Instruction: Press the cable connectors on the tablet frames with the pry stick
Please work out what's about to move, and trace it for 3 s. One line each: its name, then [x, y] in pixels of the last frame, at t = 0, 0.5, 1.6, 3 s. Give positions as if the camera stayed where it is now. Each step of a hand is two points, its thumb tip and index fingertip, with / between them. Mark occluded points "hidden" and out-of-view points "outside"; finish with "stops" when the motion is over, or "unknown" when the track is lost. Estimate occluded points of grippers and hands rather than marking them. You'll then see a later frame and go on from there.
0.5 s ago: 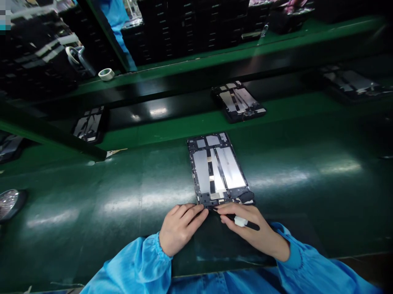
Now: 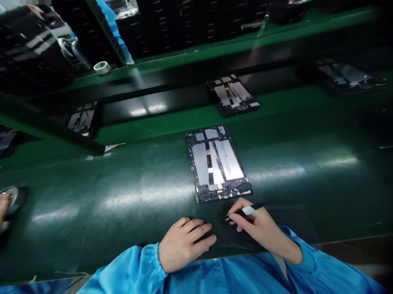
black pry stick with white band: [247, 211] [233, 219] [221, 174] [237, 181]
left hand: [208, 242]/[215, 235] [209, 241]/[220, 238] [199, 210]/[204, 203] [204, 208]/[212, 199]
right hand: [228, 212]/[229, 216] [218, 221]/[222, 226] [207, 184]/[212, 185] [222, 184]/[226, 191]

